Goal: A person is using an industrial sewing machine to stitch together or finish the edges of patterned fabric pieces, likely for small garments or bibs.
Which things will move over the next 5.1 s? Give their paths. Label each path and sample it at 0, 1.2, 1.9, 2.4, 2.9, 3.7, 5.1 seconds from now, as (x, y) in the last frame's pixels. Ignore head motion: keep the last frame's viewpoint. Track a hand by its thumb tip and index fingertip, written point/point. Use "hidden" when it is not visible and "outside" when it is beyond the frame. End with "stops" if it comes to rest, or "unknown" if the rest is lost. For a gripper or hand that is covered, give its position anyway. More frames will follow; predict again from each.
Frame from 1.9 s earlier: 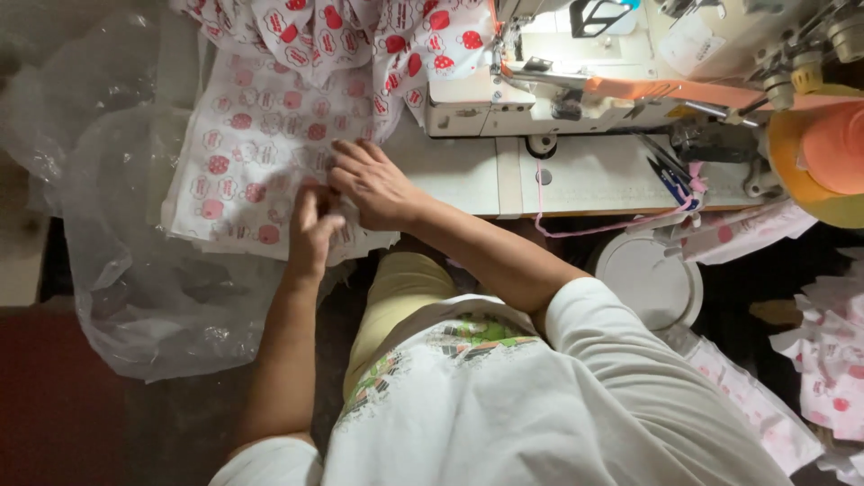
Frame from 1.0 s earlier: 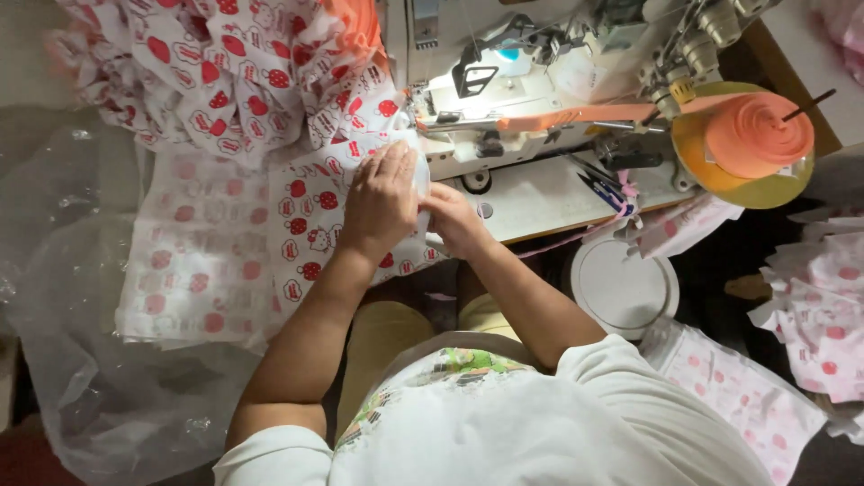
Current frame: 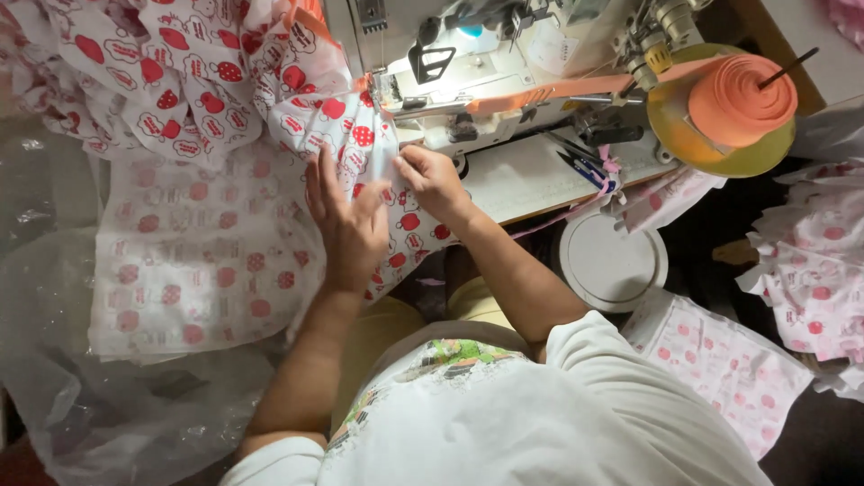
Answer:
white fabric piece with red strawberry print: (362, 182) (330, 180) (340, 166) (359, 180) (369, 184) (299, 187) (341, 164)
left hand: (374, 196)/(383, 185) (375, 141)/(363, 103) (322, 172)/(285, 134) (338, 221)/(337, 181) (351, 231)/(364, 231) (355, 175)/(372, 152) (362, 238)/(374, 226)
right hand: (395, 162)/(399, 176) (381, 159)/(376, 165) (369, 172)/(368, 163) (421, 184)/(390, 169) (407, 195)/(394, 187) (375, 179)/(384, 181) (406, 182)/(412, 194)

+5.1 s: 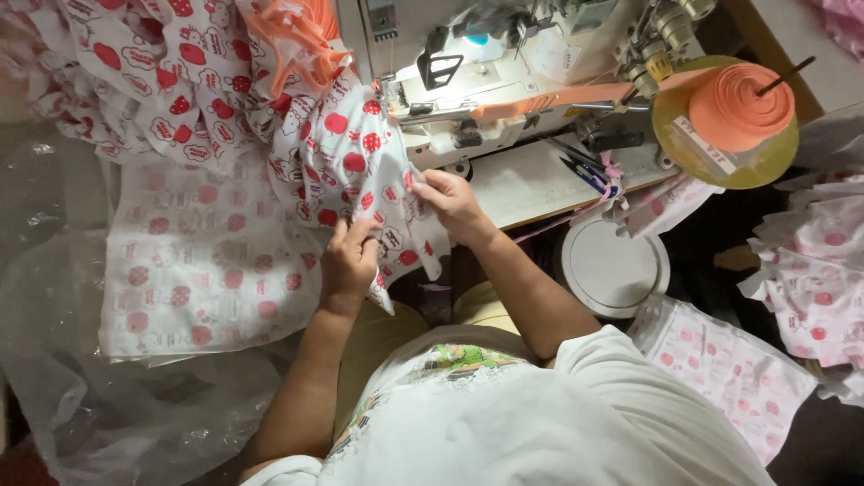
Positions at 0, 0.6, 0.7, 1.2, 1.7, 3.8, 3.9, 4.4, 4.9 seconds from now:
white fabric piece with red strawberry print: (348, 169) (315, 135) (311, 128) (302, 104) (287, 114) (207, 69) stops
white fabric piece with red strawberry print: (209, 257) (209, 257) (209, 257) (209, 257) (209, 257) (303, 347) (317, 285) (350, 251) (374, 232)
left hand: (367, 242)/(379, 229) (378, 165)/(392, 145) (382, 170)/(386, 143) (373, 126)/(348, 88) (237, 91)/(231, 88) (220, 280)/(237, 272) (212, 181)/(217, 169) (402, 171)/(399, 140) (395, 157)/(402, 141)
right hand: (411, 186)/(417, 198) (383, 183)/(381, 183) (387, 183)/(385, 184) (402, 164)/(397, 174) (419, 206)/(421, 214) (417, 262)/(409, 263) (388, 153)/(366, 171) (405, 208)/(393, 207) (391, 198)/(395, 202)

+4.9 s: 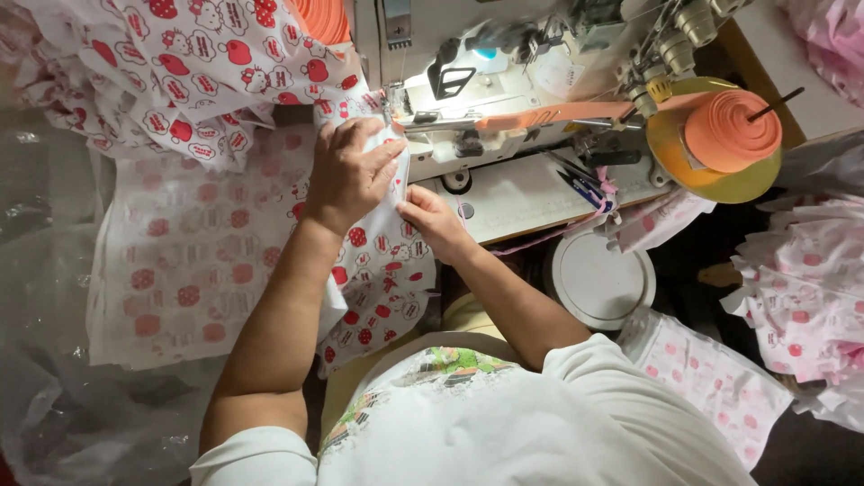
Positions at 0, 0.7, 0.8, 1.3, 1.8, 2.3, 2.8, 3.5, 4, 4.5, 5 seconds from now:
white fabric piece with red strawberry print: (371, 236) (382, 207) (383, 208) (353, 182) (338, 172) (344, 159) (353, 172) (357, 157) (365, 172) (337, 129) (311, 116)
left hand: (395, 161)/(403, 145) (361, 257)/(378, 241) (351, 243)/(375, 230) (379, 173)/(389, 149) (375, 122)/(360, 90) (393, 168)/(398, 145) (386, 170)/(397, 162) (388, 172)/(397, 158) (325, 241)/(346, 225) (352, 143)/(363, 134) (382, 147)/(369, 114)
right hand: (389, 202)/(393, 207) (424, 191)/(429, 204) (428, 182)/(429, 191) (388, 179)/(387, 184) (401, 178)/(392, 190) (388, 194)/(384, 197) (402, 175)/(398, 183) (402, 169)/(394, 174) (431, 190)/(436, 195) (377, 183)/(382, 175) (399, 169)/(396, 178)

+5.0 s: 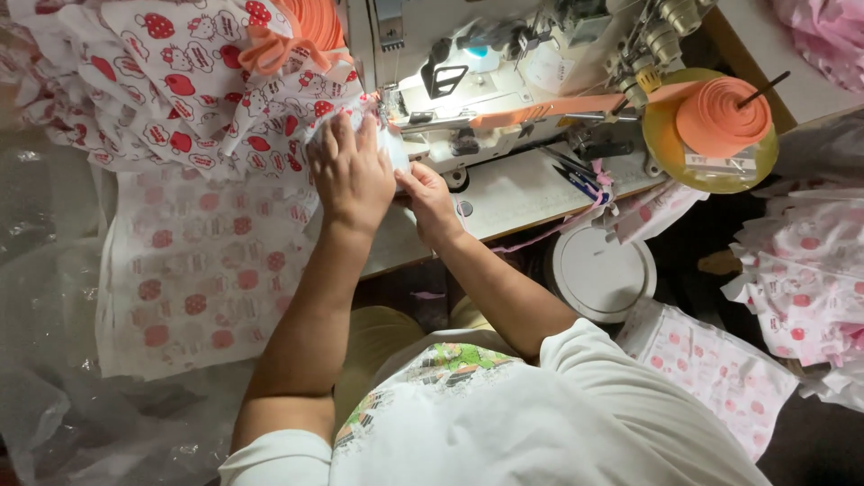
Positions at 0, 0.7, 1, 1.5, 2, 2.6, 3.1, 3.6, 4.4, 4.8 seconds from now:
white fabric piece with red strawberry print: (311, 121) (285, 118) (285, 118) (285, 118) (285, 118) (285, 118) (285, 118) (285, 118) hidden hidden
white fabric piece with red strawberry print: (200, 267) (200, 267) (201, 270) (210, 295) (369, 272) (363, 247) (371, 228) (378, 221) (370, 202) (360, 197)
left hand: (381, 149)/(367, 117) (301, 295)/(295, 286) (299, 294)/(294, 290) (162, 332)/(167, 317) (389, 188)/(400, 160) (393, 156)/(393, 131) (394, 171)/(406, 153) (396, 169)/(405, 145) (358, 162)/(367, 152) (384, 162)/(380, 135)
right hand: (397, 171)/(396, 180) (421, 209)/(416, 216) (325, 249)/(302, 234) (320, 293)/(303, 296) (407, 175)/(403, 192) (405, 181)/(399, 184) (394, 224)/(396, 223) (408, 171)/(407, 181) (384, 169)/(387, 167) (393, 165)/(389, 168)

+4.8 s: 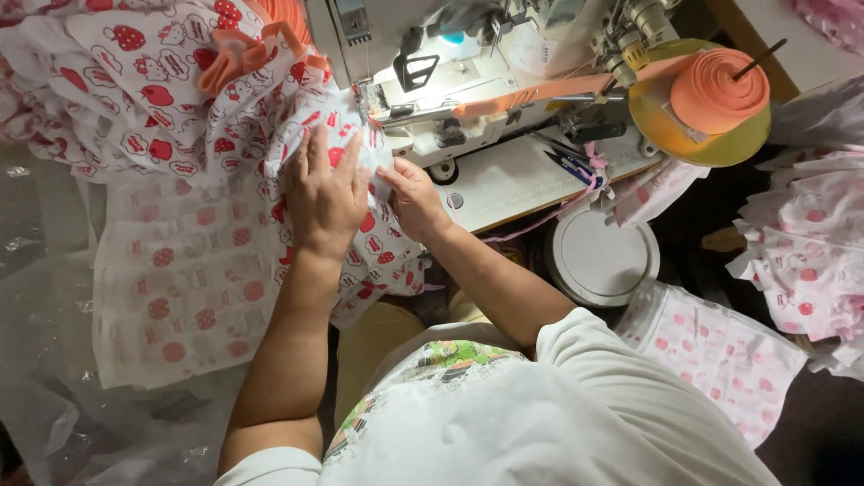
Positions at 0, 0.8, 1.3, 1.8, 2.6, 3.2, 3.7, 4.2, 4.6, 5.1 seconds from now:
white fabric piece with red strawberry print: (337, 203) (295, 186) (299, 176) (314, 163) (316, 126) (284, 127) (292, 123) (278, 110) (275, 113) (156, 77)
left hand: (364, 163)/(358, 135) (375, 167)/(382, 147) (368, 154)/(369, 140) (365, 185)/(379, 150) (264, 107)/(276, 104) (374, 167)/(386, 153) (369, 170)/(377, 150) (364, 162)/(374, 145) (287, 117)/(265, 88) (216, 143)/(205, 115)
right hand: (375, 165)/(371, 168) (366, 226)/(359, 237) (376, 203)/(367, 207) (386, 171)/(392, 187) (372, 171)/(372, 178) (376, 181)/(377, 183) (376, 181)/(372, 185) (388, 185)/(382, 189) (396, 211)/(389, 214) (401, 226)/(396, 223)

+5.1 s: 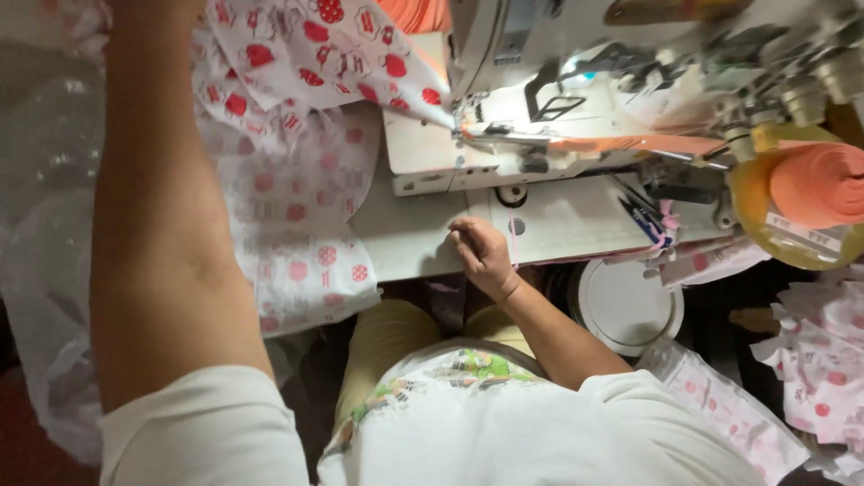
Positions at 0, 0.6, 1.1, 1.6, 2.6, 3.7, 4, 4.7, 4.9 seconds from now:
white fabric piece with red strawberry print: (311, 54) (306, 149) stops
white fabric piece with red strawberry print: (297, 223) (297, 223) (252, 258) (368, 391) (387, 224) (441, 239) (448, 231) (410, 195) (404, 184)
left hand: (296, 109)/(292, 77) (355, 280)/(357, 280) (279, 287)/(264, 249) (253, 270)/(269, 231) (461, 187)/(461, 165) (389, 319)/(406, 298) (390, 292)/(419, 282) (449, 164)/(448, 136) (443, 137)/(437, 103)
right hand: (454, 234)/(450, 229) (406, 228)/(397, 223) (312, 230)/(289, 219) (501, 340)/(472, 350) (455, 182)/(453, 188) (451, 225)/(448, 219) (489, 215)/(485, 212) (447, 175)/(447, 174) (450, 173)/(448, 175)

